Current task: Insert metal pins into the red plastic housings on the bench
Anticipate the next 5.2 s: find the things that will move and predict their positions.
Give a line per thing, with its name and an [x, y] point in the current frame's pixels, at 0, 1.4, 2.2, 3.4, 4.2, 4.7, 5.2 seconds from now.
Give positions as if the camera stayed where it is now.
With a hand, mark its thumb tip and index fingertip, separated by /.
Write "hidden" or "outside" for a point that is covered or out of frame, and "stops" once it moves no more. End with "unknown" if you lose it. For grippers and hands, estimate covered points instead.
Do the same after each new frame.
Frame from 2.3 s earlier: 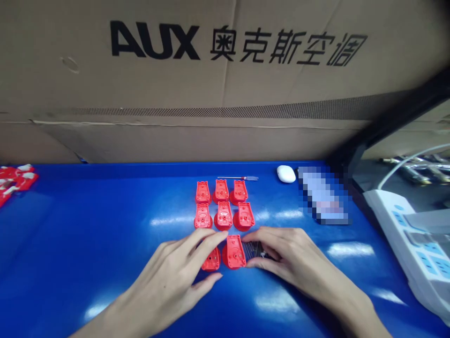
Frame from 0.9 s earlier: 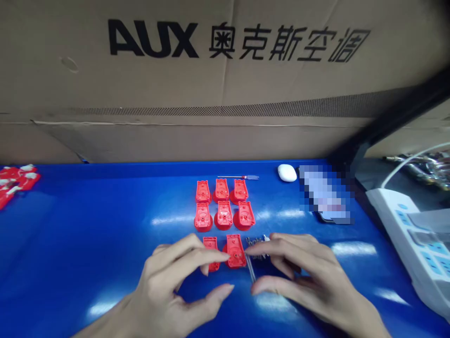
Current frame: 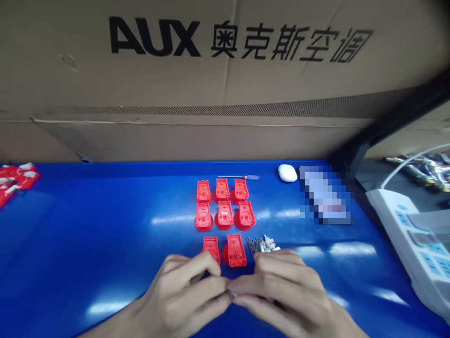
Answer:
thin metal pin: [233, 294] [249, 248] [242, 254] hidden [239, 253] [239, 256] [242, 257]
thin metal pin: [231, 292] [231, 275] [234, 282] stops
left hand: [228, 287]/[223, 299] [219, 266]/[232, 264] [224, 275]/[234, 274] stops
right hand: [242, 303]/[231, 289] [255, 250]/[253, 249] [249, 258]/[246, 259] [243, 259]/[253, 262] [250, 259]/[241, 258] [251, 256]/[245, 262] [247, 261]/[246, 261]

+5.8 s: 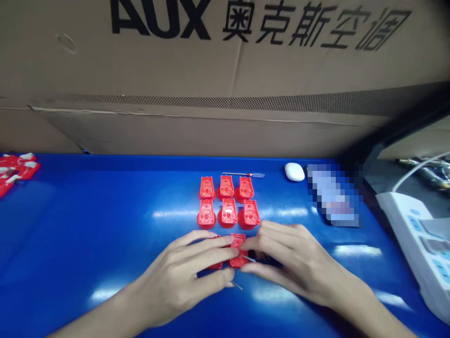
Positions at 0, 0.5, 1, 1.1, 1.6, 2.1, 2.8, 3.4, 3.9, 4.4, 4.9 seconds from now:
red plastic housing: [216, 263] [216, 263] [216, 263] [216, 263] [216, 263] [214, 262] [213, 263] [213, 265] [217, 273] [220, 274] [217, 271]
thin metal pin: [238, 285] [235, 282] [233, 281] [233, 275] [235, 250] [234, 270] [228, 262] [228, 258] [230, 265] [233, 265] [229, 260]
left hand: [229, 278]/[237, 276] [229, 277]/[237, 271] [225, 279]/[235, 272] [222, 277]/[230, 273] [221, 268]/[222, 229] [212, 267]/[225, 244] [205, 261]/[222, 238] [207, 262]/[222, 239] [218, 278]/[226, 245] [219, 282]/[228, 249] [216, 276]/[223, 243]

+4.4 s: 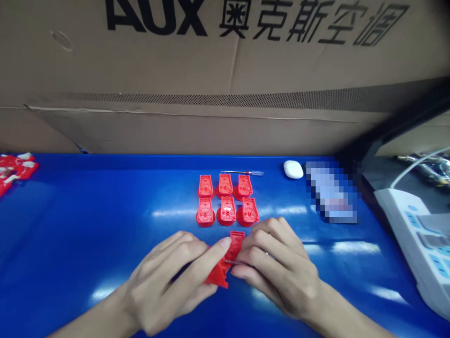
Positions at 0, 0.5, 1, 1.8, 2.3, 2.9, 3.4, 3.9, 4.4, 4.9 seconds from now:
red plastic housing: [218, 270] [214, 268] [210, 260] [212, 250] stops
thin metal pin: [231, 262] [228, 257] [232, 254] [220, 258] stops
left hand: [218, 279]/[226, 247] [215, 273]/[222, 240] [211, 260]/[220, 233] [211, 261]/[219, 238] [212, 262]/[222, 233] [217, 269]/[222, 228] [218, 266]/[223, 228] [219, 266]/[225, 228] [219, 261]/[223, 228] [218, 258]/[224, 230]
right hand: [235, 270]/[238, 266] [237, 259]/[233, 257] [236, 269]/[237, 242] [243, 270]/[239, 244] [263, 269]/[254, 227] [294, 259]/[288, 251] [289, 260]/[283, 253] [302, 269]/[296, 267] [303, 270]/[301, 259] [295, 271]/[289, 263]

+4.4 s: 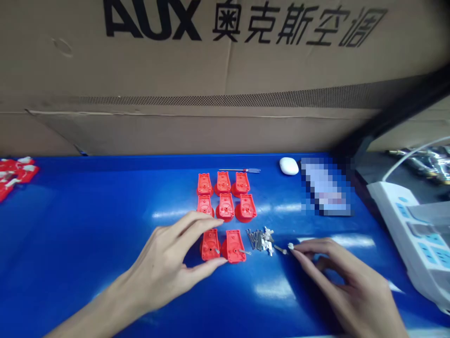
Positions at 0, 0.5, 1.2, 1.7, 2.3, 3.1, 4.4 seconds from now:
small metal piece with white tip: [290, 247] [280, 247] [278, 244] [237, 255] [219, 256] [222, 237] [244, 216]
small metal piece with white tip: [282, 250] [282, 250] [277, 246] [236, 269] [211, 258] [219, 238] [204, 241]
left hand: [218, 255]/[221, 223] [218, 252]/[222, 225] [216, 251]/[222, 228] [224, 280]/[229, 237] [211, 267]/[221, 258] [214, 250]/[220, 245] [204, 244]/[204, 249]
right hand: [299, 261]/[297, 251] [292, 262]/[286, 255] [294, 260]/[284, 253] [269, 291]/[247, 267] [237, 264]/[224, 261] [232, 250]/[224, 245] [249, 221]/[238, 215]

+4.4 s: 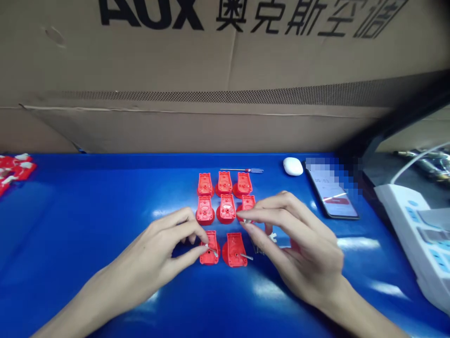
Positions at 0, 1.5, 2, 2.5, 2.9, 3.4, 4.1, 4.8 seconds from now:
small metal piece with white tip: [247, 220] [251, 227] [229, 254] [232, 266] [263, 252] [256, 257] [256, 257] [254, 261]
small metal piece with white tip: [205, 245] [184, 223] [188, 237] [191, 235] stops
left hand: [205, 247]/[205, 252] [191, 212]/[207, 220] [217, 260]/[226, 256] [223, 267]/[226, 270] [223, 264]/[229, 250] [222, 261]/[230, 259] stops
right hand: [252, 225]/[241, 219] [254, 226]/[253, 224] [240, 265]/[231, 255] [238, 278]/[231, 265] [266, 258]/[262, 253] [260, 265]/[257, 262] [258, 264]/[258, 262] [259, 261]/[256, 266]

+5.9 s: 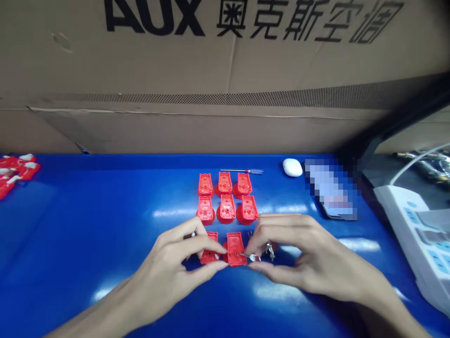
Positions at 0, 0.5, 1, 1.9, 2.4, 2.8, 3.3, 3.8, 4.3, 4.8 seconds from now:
small metal piece with white tip: [193, 235] [192, 231] [216, 232] [255, 233] [242, 246] [233, 252] [223, 260] [224, 264] stops
left hand: [220, 260]/[228, 253] [185, 238]/[216, 219] [160, 245]/[251, 241] [216, 254]/[222, 247] [219, 263]/[224, 259] [222, 263]/[230, 260] [223, 260]/[229, 259] [224, 262]/[235, 258] [221, 263]/[232, 268] [222, 263]/[234, 266]
right hand: [254, 268]/[251, 263] [254, 260]/[247, 235] [230, 295]/[205, 273] [250, 241]/[254, 235] [245, 251]/[234, 247] [249, 255]/[237, 253] [244, 278]/[236, 272] unknown

